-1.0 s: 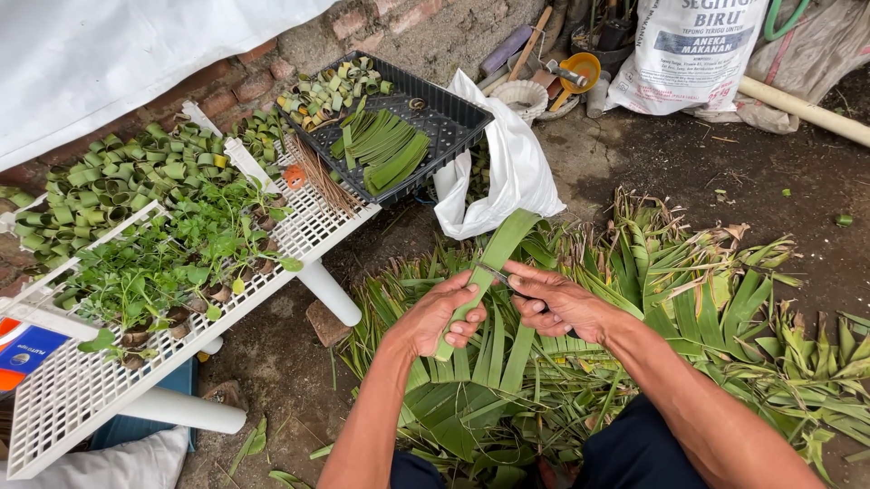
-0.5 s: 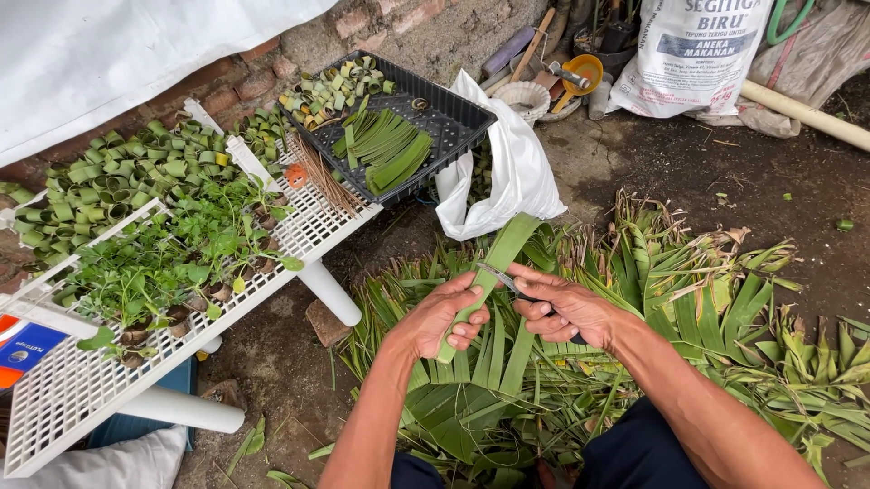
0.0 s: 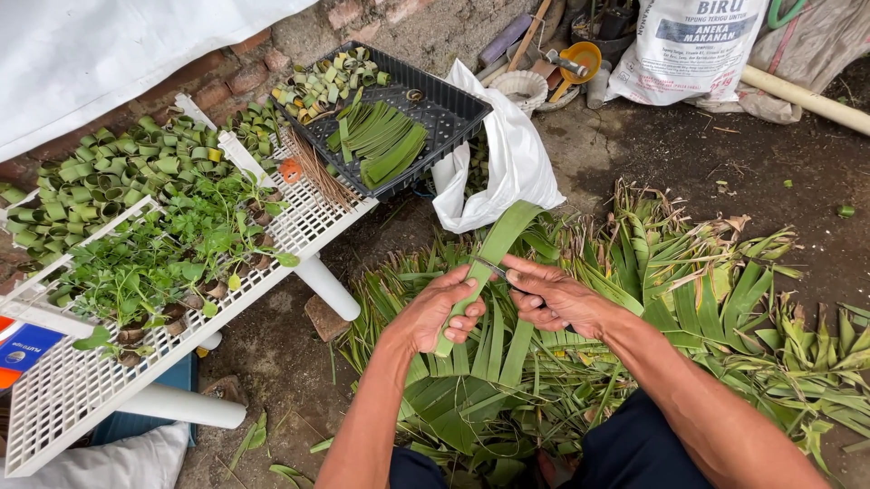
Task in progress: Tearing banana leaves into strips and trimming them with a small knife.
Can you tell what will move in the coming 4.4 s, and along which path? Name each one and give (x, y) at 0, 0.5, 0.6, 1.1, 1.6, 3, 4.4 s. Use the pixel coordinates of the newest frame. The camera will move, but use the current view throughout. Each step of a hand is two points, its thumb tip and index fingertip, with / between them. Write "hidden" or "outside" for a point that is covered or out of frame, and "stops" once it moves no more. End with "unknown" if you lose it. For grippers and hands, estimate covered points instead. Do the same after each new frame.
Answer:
left hand: (478, 284)/(482, 266) (478, 285)/(483, 267) (478, 286)/(484, 267) (470, 286)/(481, 268) (467, 284)/(480, 266) (466, 283)/(478, 269) (458, 265)/(481, 275)

